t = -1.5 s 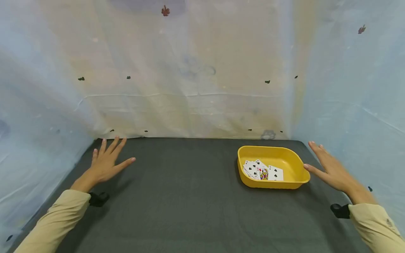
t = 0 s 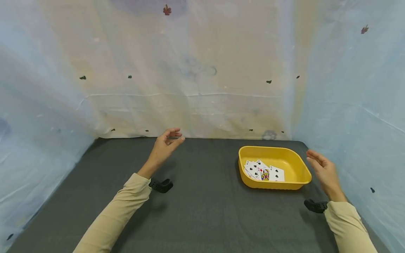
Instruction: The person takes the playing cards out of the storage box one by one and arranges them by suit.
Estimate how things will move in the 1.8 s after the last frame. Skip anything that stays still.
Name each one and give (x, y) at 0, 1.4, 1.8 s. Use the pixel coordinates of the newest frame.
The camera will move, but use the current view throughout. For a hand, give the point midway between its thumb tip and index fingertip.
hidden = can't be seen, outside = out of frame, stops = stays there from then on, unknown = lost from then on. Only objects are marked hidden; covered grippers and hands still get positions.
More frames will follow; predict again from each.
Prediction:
left hand: (179, 134) (235, 139) (250, 144)
right hand: (306, 154) (300, 159) (300, 159)

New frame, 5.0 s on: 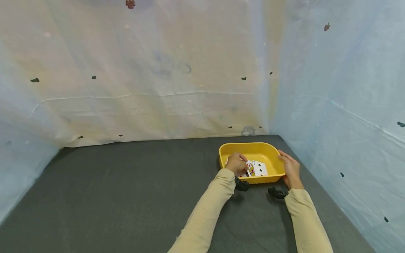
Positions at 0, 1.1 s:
left hand: (246, 167) (246, 158)

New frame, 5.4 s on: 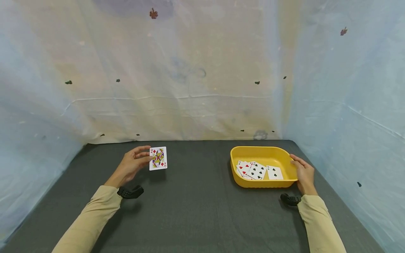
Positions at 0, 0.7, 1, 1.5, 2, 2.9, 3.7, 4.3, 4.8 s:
queen of diamonds playing card: (158, 158) (147, 169) (146, 172) stops
left hand: (149, 152) (138, 162) (137, 167) (138, 168) (137, 168) (151, 155) (176, 153) (201, 150) (218, 150)

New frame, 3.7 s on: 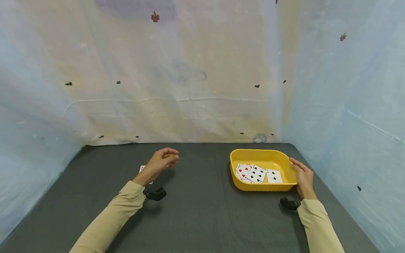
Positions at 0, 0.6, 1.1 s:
left hand: (175, 155) (201, 153) (218, 152)

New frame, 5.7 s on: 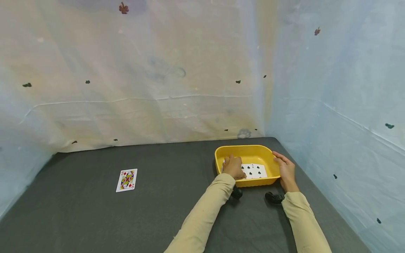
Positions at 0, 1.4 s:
left hand: (242, 173) (241, 163)

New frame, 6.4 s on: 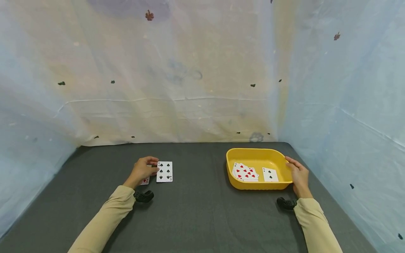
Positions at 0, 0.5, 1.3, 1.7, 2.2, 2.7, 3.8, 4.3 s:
left hand: (155, 166) (154, 168) (161, 159) (175, 154) (193, 152) (215, 157) (243, 162) (247, 166)

